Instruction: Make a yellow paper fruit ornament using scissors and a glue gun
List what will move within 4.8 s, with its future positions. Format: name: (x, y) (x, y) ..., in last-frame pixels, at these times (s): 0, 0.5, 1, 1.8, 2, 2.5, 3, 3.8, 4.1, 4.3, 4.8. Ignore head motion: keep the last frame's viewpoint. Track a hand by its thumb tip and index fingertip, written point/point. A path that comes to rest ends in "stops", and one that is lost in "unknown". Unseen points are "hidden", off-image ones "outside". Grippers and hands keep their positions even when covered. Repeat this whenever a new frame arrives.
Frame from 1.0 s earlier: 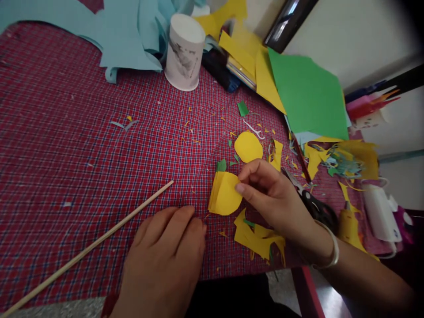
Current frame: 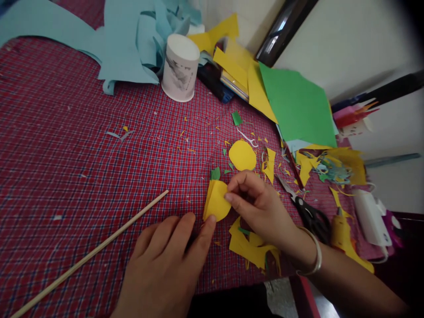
left hand: (188, 246)/(212, 221) (187, 245)/(210, 221) (188, 246)/(211, 222) (183, 232)/(199, 211) (180, 235)/(202, 211) (187, 233)/(203, 210) (183, 236)/(205, 213) stops
right hand: (225, 195)/(230, 194) (225, 194)/(226, 194) (224, 194)/(219, 193) (222, 191)/(221, 191) (222, 192)/(220, 191) (227, 183)/(218, 178) (228, 180)/(209, 175) (226, 182)/(209, 175) (227, 182)/(208, 175) (227, 178)/(212, 182) (218, 191)/(210, 176)

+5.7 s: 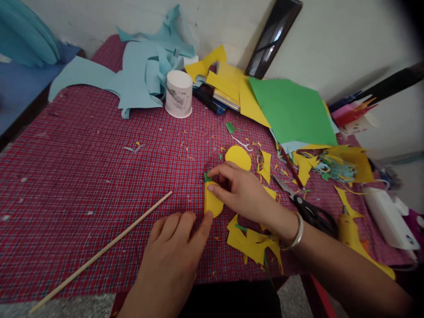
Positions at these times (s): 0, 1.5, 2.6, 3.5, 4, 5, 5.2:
yellow paper circle: (238, 158) (242, 156) outside outside outside outside outside
yellow paper circle: hidden hidden hidden hidden (233, 270) (151, 156) (151, 156)
left hand: (188, 236)/(210, 216) (188, 234)/(200, 216) unknown
right hand: (210, 185)/(209, 178) (249, 148)/(250, 153) outside/(341, 317) (296, 313)/outside outside/(286, 314) outside outside

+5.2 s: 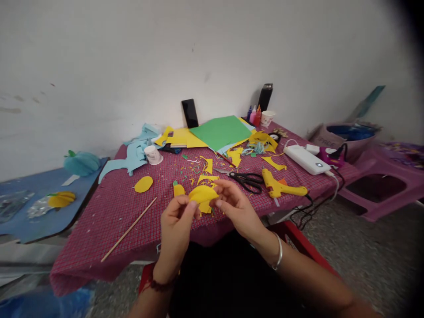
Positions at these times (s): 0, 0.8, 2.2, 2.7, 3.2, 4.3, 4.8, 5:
yellow paper circle: (203, 196) (211, 201) (157, 193) (152, 205) (187, 212) (188, 209) stops
yellow glue gun: (274, 186) (274, 186) (274, 186) (281, 184) (256, 182) (201, 178) (201, 182) (201, 186)
left hand: (195, 201)/(194, 207) (208, 209)/(202, 216) (167, 195)/(163, 200) (149, 209)/(148, 211) (178, 221)/(184, 217) unknown
right hand: (216, 201)/(215, 185) (213, 205)/(213, 202) (274, 182)/(264, 174) (288, 189)/(281, 179) unknown

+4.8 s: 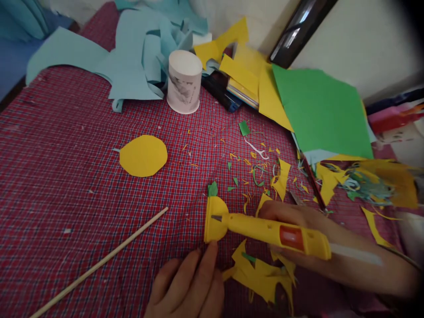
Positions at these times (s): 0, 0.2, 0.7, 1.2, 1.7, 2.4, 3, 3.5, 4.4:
yellow glue gun: (278, 234) (281, 251) (287, 266) (290, 268) (289, 258) (292, 229) (305, 245) (293, 266) (304, 242)
right hand: (268, 244)/(266, 242) (267, 253)/(269, 252) (266, 262)/(276, 263) (266, 264)/(277, 264) (262, 253)/(272, 253) (260, 225)/(264, 228) (275, 241)/(276, 241) (271, 265)/(281, 266) (272, 243)/(273, 244)

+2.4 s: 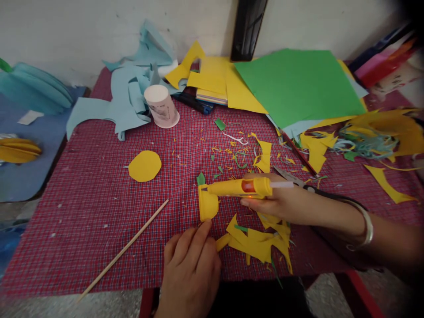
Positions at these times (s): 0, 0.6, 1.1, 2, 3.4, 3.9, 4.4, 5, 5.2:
yellow glue gun: (242, 188) (258, 198) (258, 218) (260, 196) (259, 196) (240, 190) (245, 206) (255, 200) (247, 219)
right hand: (239, 198)/(245, 200) (255, 208)/(258, 209) (255, 228)/(266, 228) (253, 210)/(257, 213) (255, 208)/(258, 210) (241, 200)/(245, 203) (244, 218)/(251, 219) (251, 212)/(250, 214) (247, 225)/(259, 226)

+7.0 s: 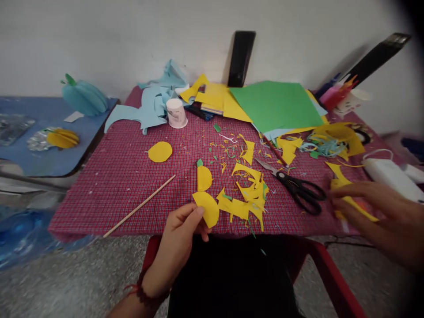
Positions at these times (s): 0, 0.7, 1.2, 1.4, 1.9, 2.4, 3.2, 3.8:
yellow paper circle: (207, 208) (201, 208) (212, 170) (214, 157) (212, 161) (207, 175) (209, 175) (211, 166)
left hand: (205, 207)/(209, 221) (200, 207)/(202, 226) (193, 202)/(197, 191) (201, 202)/(203, 185) (203, 203)/(203, 194) (209, 204)/(209, 194) (206, 206)/(211, 194) (209, 207)/(214, 197)

